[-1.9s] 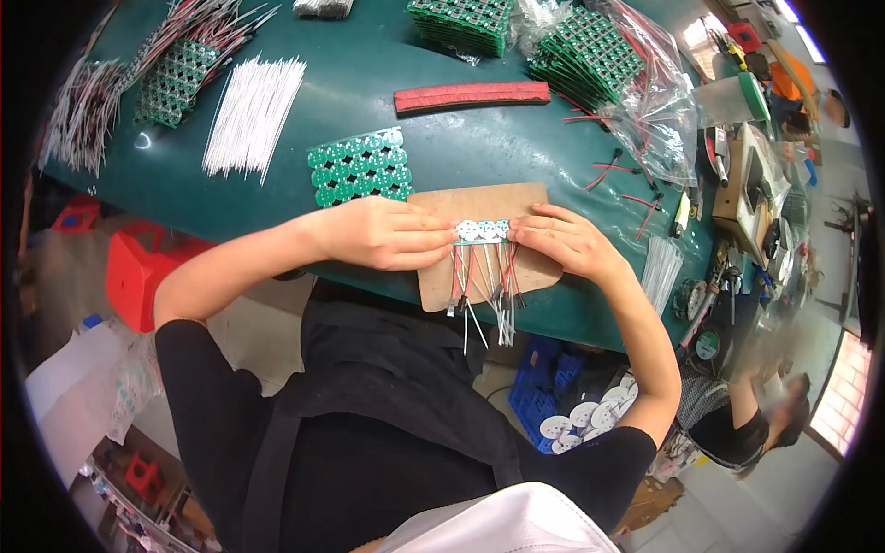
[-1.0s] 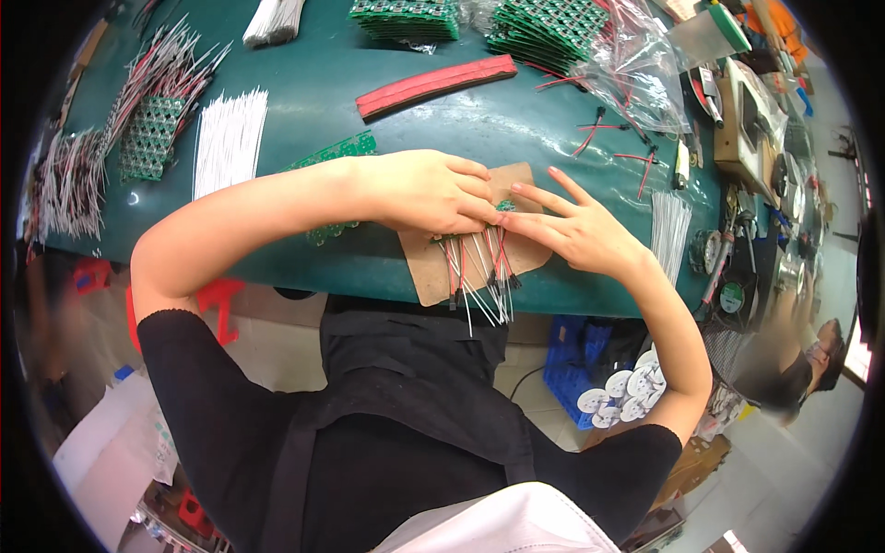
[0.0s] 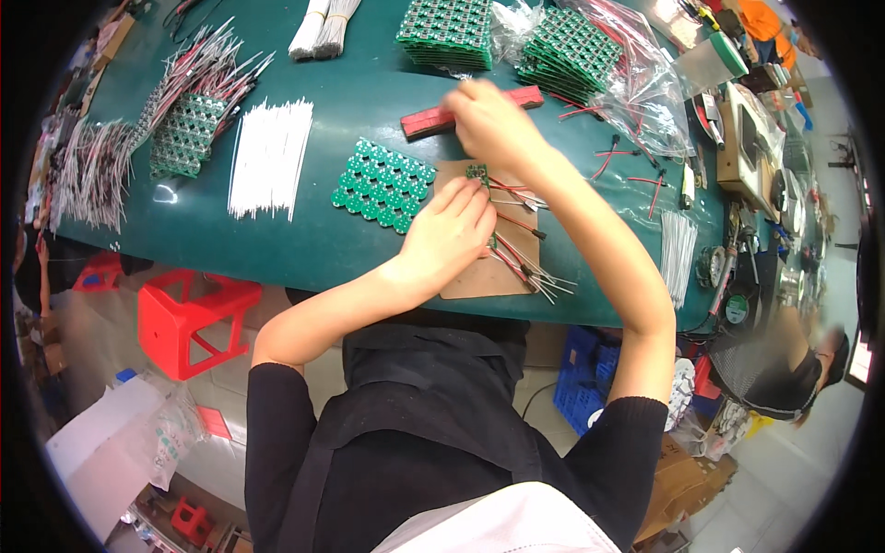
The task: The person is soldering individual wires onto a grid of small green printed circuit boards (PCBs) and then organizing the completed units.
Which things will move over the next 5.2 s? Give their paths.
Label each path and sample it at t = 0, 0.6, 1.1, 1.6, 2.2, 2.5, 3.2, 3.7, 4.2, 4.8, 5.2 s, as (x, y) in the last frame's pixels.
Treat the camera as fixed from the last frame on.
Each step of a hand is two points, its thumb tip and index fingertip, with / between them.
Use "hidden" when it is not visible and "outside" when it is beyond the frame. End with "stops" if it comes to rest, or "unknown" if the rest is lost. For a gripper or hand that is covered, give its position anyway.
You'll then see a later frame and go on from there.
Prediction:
long red bar: (470, 111) (550, 182) (548, 185) (546, 181) (546, 180) (549, 183) (547, 184) (547, 184) (547, 184) (555, 177) (556, 174)
gray and red soldering iron: (725, 274) (725, 274) (725, 274) (725, 274) (722, 272) (729, 277) (744, 300) (638, 266) (571, 222) (514, 178) (509, 167)
left hand: (475, 248)/(488, 203) (481, 254)/(490, 205) (479, 254)/(485, 199) (474, 255)/(496, 213) (468, 251)/(491, 209) (475, 254)/(497, 212) (194, 272)/(174, 273) (195, 278)/(196, 274) (340, 275)/(361, 255) (457, 240)/(482, 225) (470, 246)/(490, 226)
right hand: (455, 124)/(441, 109) (551, 201)/(529, 172) (542, 206)/(522, 176) (586, 244)/(590, 211) (714, 299)/(716, 283) (736, 314)/(733, 299) (712, 381)/(729, 353) (612, 312)/(629, 291) (535, 259)/(545, 251) (514, 230)/(506, 214) (509, 225)/(503, 210)

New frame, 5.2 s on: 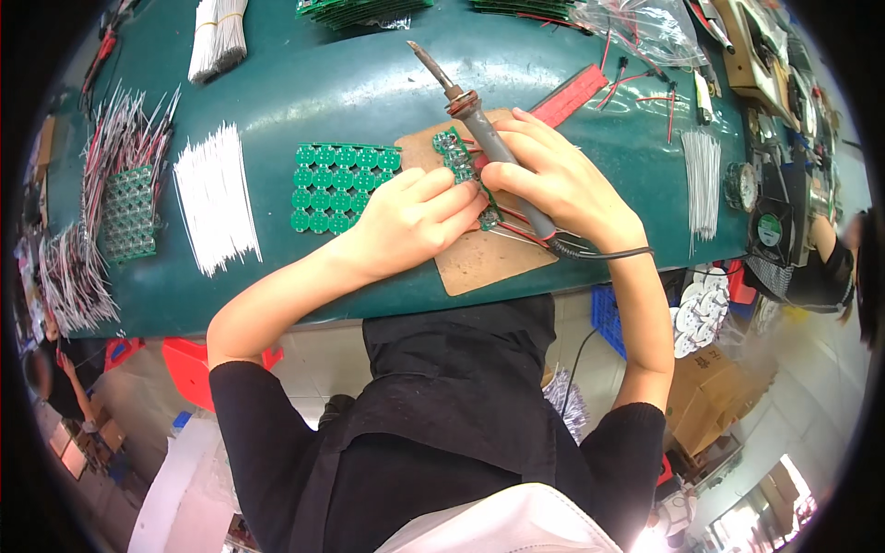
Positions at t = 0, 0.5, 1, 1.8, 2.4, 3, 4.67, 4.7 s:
gray and red soldering iron: (487, 138) (546, 218) (551, 230) (537, 226) (538, 207) (516, 197) (506, 196) (505, 196)
right hand: (506, 192)/(494, 177) (522, 255)/(528, 254) (513, 262)/(521, 266) (510, 258)/(513, 263) (518, 257)/(517, 242) (521, 245)/(506, 229) stops

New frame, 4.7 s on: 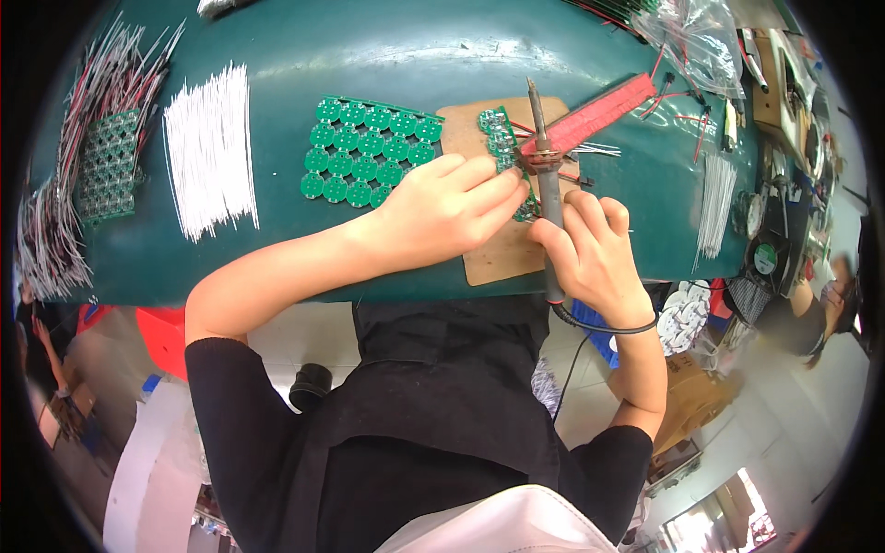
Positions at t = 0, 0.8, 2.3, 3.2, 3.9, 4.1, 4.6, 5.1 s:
long red bar: (589, 119) (592, 120) (594, 119) (602, 190) (603, 175) stops
gray and red soldering iron: (548, 191) (568, 126) (572, 112) (605, 171) (618, 157) (598, 163) (594, 160) (605, 165)
right hand: (546, 235)/(536, 224) (562, 182)/(565, 169) (582, 171)/(581, 157) (603, 217)/(596, 203) (605, 206)/(603, 190) (593, 210)/(590, 195) (578, 208)/(579, 192) (577, 206)/(583, 195)

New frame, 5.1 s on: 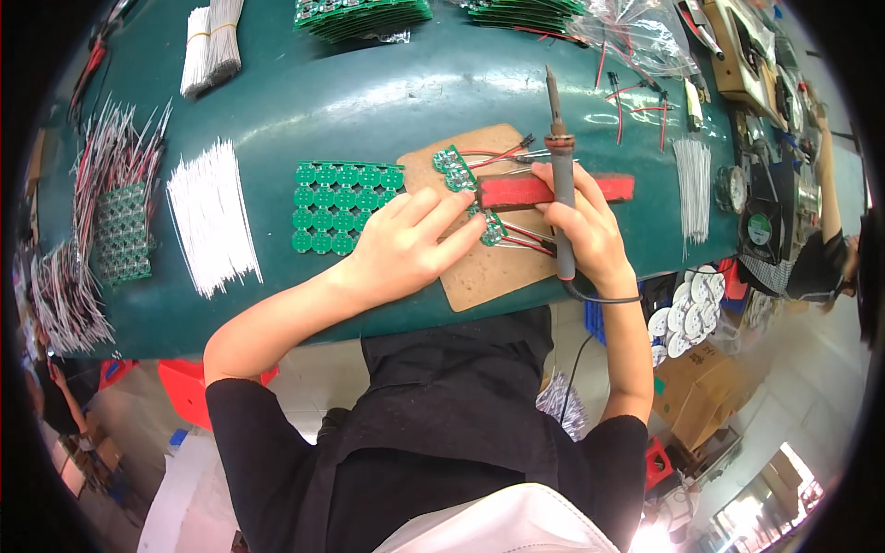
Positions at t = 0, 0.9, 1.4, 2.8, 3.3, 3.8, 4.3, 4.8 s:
gray and red soldering iron: (563, 176) (580, 316) (566, 306) (540, 323) (524, 325) (538, 318) (554, 295) (566, 295)
thin silver solder wire: hidden hidden (480, 246) (479, 233) (474, 236) (471, 230) (470, 230) (468, 220)
left hand: (449, 236)/(474, 218) (463, 251)/(469, 237) (459, 256)/(452, 252) (458, 239)/(460, 228) (455, 240)/(459, 230) (454, 234)/(452, 225) (452, 234)/(452, 227) (451, 226)/(451, 217)
right hand: (544, 221)/(546, 209) (575, 332)/(586, 308) (554, 311)/(560, 297) (529, 323)/(547, 312) (505, 324)/(525, 311) (521, 322)/(544, 308) (540, 297)/(550, 281) (555, 301)/(567, 284)

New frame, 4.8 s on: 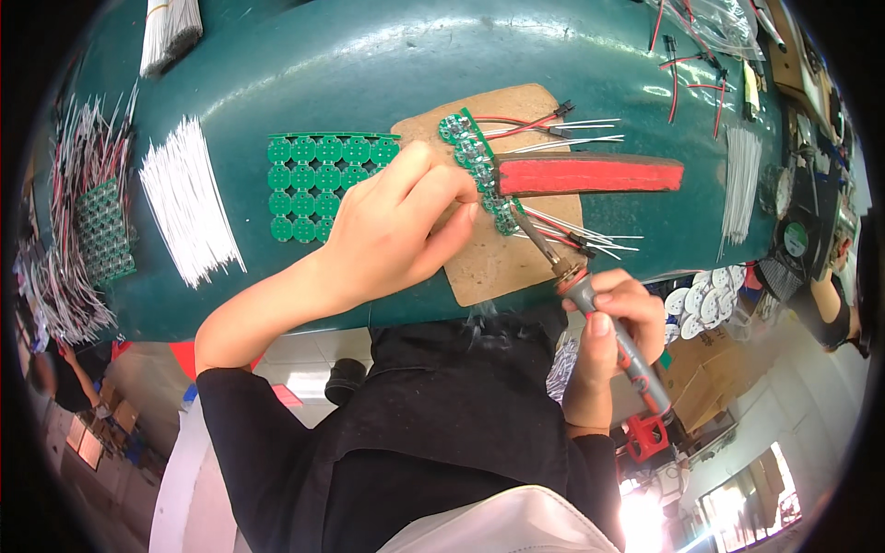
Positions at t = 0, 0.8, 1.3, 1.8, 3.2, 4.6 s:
gray and red soldering iron: (593, 308) (519, 321) (575, 297) (580, 271) (578, 286) (566, 254)
thin silver solder wire: (484, 202) (479, 196) (476, 193) hidden (380, 159) (458, 170)
left hand: (463, 206)/(462, 199) (467, 200)/(472, 190) (457, 194)/(456, 184) (458, 201)/(453, 190) (358, 170)/(347, 155) (443, 175)/(433, 168)
right hand: (579, 314)/(596, 296) (501, 316)/(522, 307) (564, 297)/(582, 278) (567, 277)/(577, 255) (554, 284)/(580, 267) (556, 259)/(568, 239)

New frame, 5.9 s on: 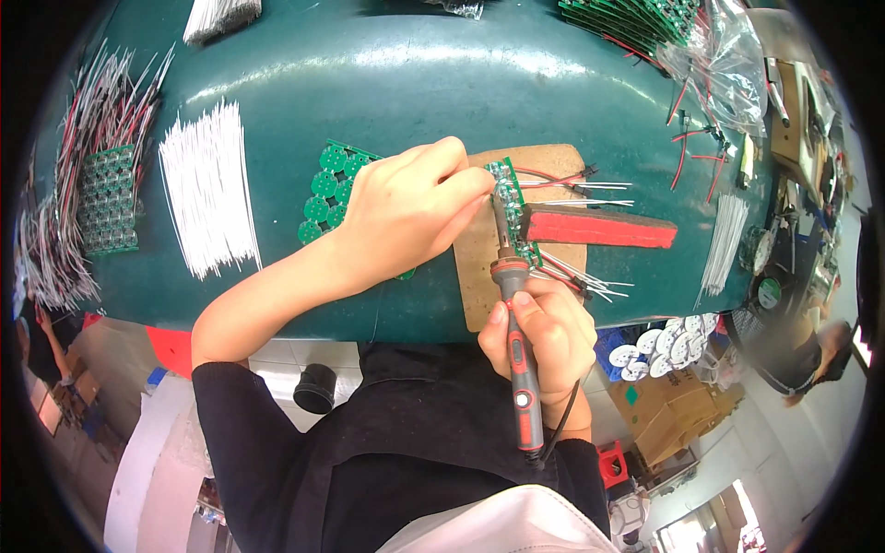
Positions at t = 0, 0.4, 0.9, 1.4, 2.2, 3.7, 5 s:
green circuit board strip with wires: (514, 213) (514, 213) (514, 213) (514, 213) (514, 213) (514, 213) (146, 383)
gray and red soldering iron: (514, 311) (538, 305) (573, 271) (576, 266) (538, 283) (588, 216) hidden
left hand: (470, 193)/(477, 186) (477, 190)/(477, 178) (466, 186)/(466, 179) (465, 186)/(465, 180) (468, 172)/(469, 162) unknown
right hand: (498, 300)/(522, 296) (514, 299)/(536, 284) (554, 283)/(570, 264) (562, 273)/(573, 256) (517, 272)/(537, 263) (564, 225)/(571, 219) unknown

